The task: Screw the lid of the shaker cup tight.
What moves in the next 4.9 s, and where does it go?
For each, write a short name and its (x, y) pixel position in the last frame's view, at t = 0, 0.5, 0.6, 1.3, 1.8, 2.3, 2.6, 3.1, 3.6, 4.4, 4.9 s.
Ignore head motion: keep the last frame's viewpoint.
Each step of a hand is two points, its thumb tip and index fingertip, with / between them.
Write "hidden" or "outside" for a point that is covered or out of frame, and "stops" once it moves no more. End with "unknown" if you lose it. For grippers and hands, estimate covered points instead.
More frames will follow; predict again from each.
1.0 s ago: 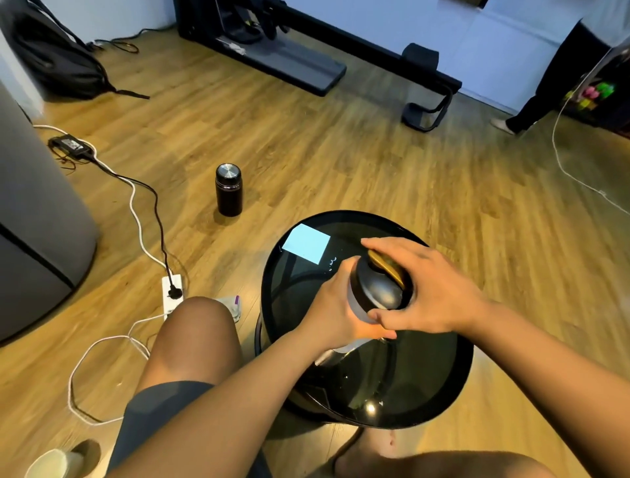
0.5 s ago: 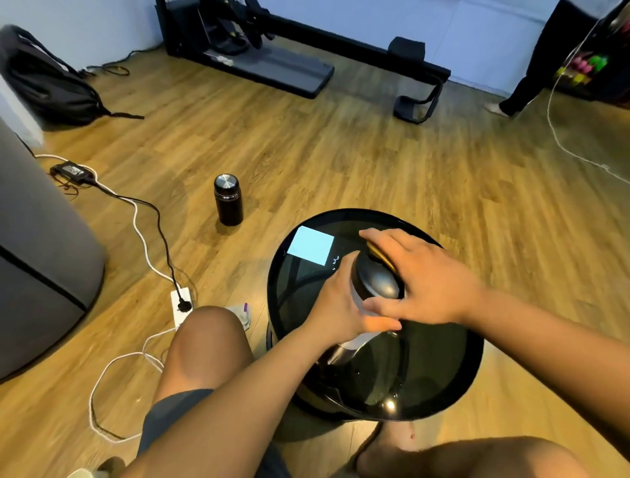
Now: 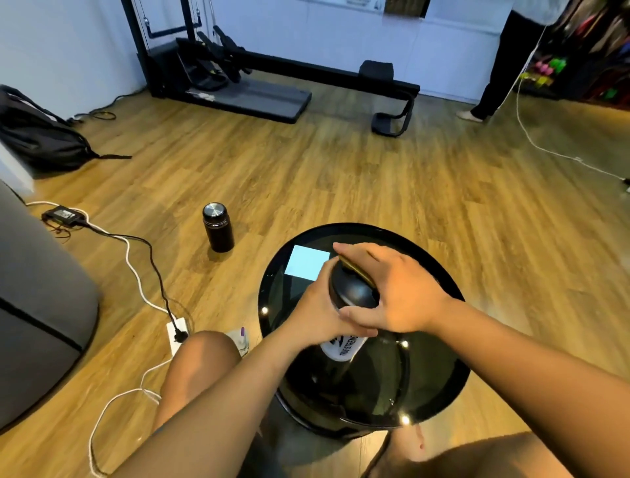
left hand: (372, 334)/(349, 262) (380, 323)/(351, 279) (380, 331)/(350, 277) (382, 332)/(348, 277) (387, 330)/(338, 270) (384, 332)/(343, 282) (384, 334)/(345, 273) (384, 335)/(345, 272) (383, 335)/(343, 271) (376, 335)/(361, 279) (376, 332)/(357, 290)
right hand: (342, 311)/(335, 244) (334, 267)/(367, 227) (340, 266)/(355, 227) (358, 273)/(368, 251) (326, 280)/(346, 241) (328, 271)/(348, 243) (354, 270)/(350, 253) (349, 275)/(345, 254) (339, 303)/(339, 260) (329, 290)/(332, 265) (328, 279)/(335, 259)

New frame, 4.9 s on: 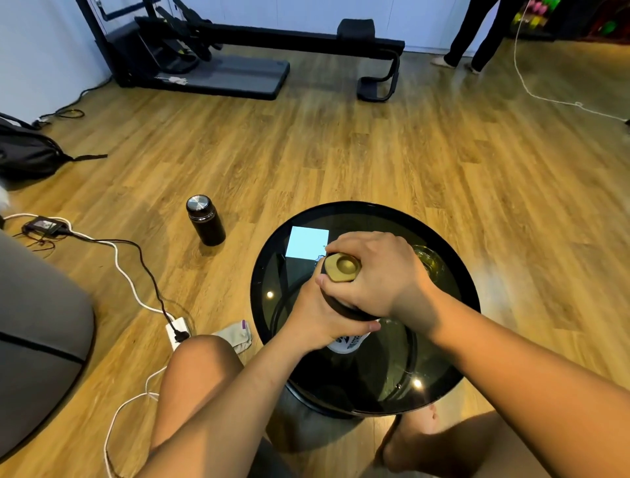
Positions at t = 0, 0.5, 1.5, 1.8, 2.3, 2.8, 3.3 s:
right hand: (314, 273)/(321, 249) (314, 266)/(327, 247) (317, 260)/(339, 259) (317, 261)/(339, 258) (317, 273)/(324, 244) (317, 263)/(329, 244) (319, 260)/(336, 249)

